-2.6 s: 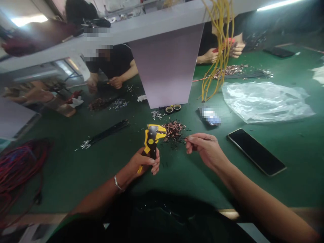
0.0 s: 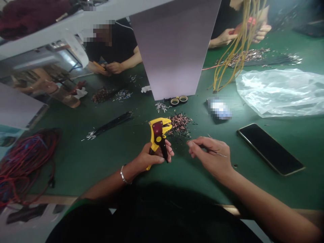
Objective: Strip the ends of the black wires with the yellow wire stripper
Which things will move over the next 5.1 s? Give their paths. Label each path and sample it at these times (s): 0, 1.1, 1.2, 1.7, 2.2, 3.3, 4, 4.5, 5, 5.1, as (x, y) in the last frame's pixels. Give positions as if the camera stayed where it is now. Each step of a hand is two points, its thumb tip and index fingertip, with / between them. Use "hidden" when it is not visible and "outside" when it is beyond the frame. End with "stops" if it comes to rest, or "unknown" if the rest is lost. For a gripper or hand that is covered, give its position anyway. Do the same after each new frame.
yellow and black wire stripper: (158, 139) (164, 145) (164, 145) (163, 145) (162, 140) (162, 146) (161, 145) (160, 142) stops
small bunch of thin black wires: (205, 149) (198, 157) (198, 158) (197, 157) (205, 148) (202, 140) stops
left hand: (165, 161)/(169, 146) (172, 161)/(170, 157) (172, 160)/(170, 157) (170, 158)/(165, 157) (166, 161)/(168, 153) (161, 170)/(171, 163) (165, 168)/(168, 164) (165, 164)/(164, 160) (159, 163)/(166, 155) (158, 164)/(166, 155)
right hand: (190, 142)/(190, 152) (183, 151)/(183, 161) (184, 150)/(182, 160) (184, 150)/(183, 159) (187, 143)/(188, 150) (190, 137)/(191, 142) (190, 138)/(190, 143) (191, 137)/(192, 141) stops

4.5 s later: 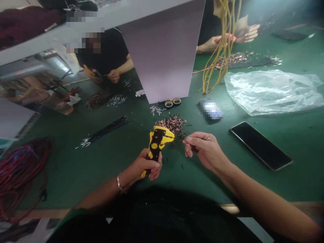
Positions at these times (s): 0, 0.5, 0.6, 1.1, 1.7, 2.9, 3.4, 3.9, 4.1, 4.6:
left hand: (161, 168)/(160, 164) (154, 167)/(162, 159) (153, 168)/(161, 159) (155, 171)/(163, 162) (157, 170)/(163, 165) stops

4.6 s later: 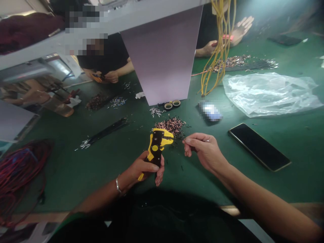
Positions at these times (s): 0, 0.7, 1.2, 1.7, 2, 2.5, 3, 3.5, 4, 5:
left hand: (158, 169)/(163, 165) (157, 170)/(163, 166) (157, 170)/(163, 165) (158, 169)/(163, 166) (158, 169)/(162, 166) (159, 168)/(161, 167) (160, 166)/(160, 166) (160, 167)/(159, 166) (160, 164)/(159, 164) (149, 163)/(168, 158)

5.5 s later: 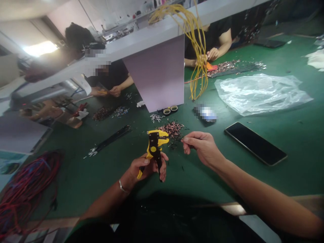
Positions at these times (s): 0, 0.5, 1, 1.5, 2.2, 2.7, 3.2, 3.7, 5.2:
small bunch of thin black wires: (191, 140) (190, 140) (190, 140) (191, 140) (191, 140) (190, 140) (190, 140) (190, 140) (192, 154)
left hand: (149, 163)/(167, 160) (151, 167)/(166, 162) (154, 169)/(164, 164) (155, 169)/(163, 165) (156, 168)/(162, 165) (157, 168)/(162, 166) (159, 168)/(161, 168) (159, 166)/(158, 165) (156, 172)/(166, 159)
right hand: (184, 139)/(185, 143) (183, 140)/(184, 144) (183, 140)/(184, 144) (183, 140)/(184, 144) (183, 141)/(184, 144) (183, 141)/(184, 144) (183, 141)/(184, 144) (182, 141)/(184, 144) (181, 149)/(178, 156)

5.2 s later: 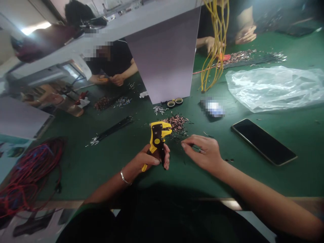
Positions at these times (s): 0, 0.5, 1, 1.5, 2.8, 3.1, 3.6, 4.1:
yellow and black wire stripper: (157, 141) (160, 144) (161, 146) (161, 148) (159, 147) stops
small bunch of thin black wires: (196, 148) (190, 157) (187, 163) (186, 167) (193, 139) stops
left hand: (158, 165)/(168, 152) (163, 168)/(171, 154) (165, 167)/(171, 155) (169, 163)/(168, 158) (155, 171)/(168, 163) (157, 170)/(168, 164) (161, 169)/(167, 164) (162, 168)/(166, 164)
right hand: (185, 143)/(182, 150) (182, 150)/(176, 156) (179, 157)/(176, 161) (178, 160)/(175, 164) (184, 138)/(185, 141) stops

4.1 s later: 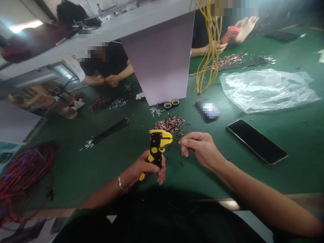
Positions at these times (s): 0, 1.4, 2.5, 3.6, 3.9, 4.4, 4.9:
yellow and black wire stripper: (154, 150) (147, 139) (149, 131) (157, 142) (160, 144) (164, 148) (164, 149)
small bunch of thin black wires: (189, 141) (188, 142) (188, 141) (192, 150) (192, 151) (187, 158) (186, 158)
left hand: (159, 171)/(163, 167) (155, 158)/(158, 150) (158, 148)/(159, 141) (161, 165)/(169, 151) (164, 168)/(171, 153) (171, 167)/(172, 164) (174, 164)/(170, 161)
right hand: (181, 141)/(182, 144) (178, 143)/(179, 145) (181, 140)/(182, 143) (181, 145)/(178, 152) (182, 145)/(177, 152) (177, 150)/(175, 162) (176, 151)/(175, 161)

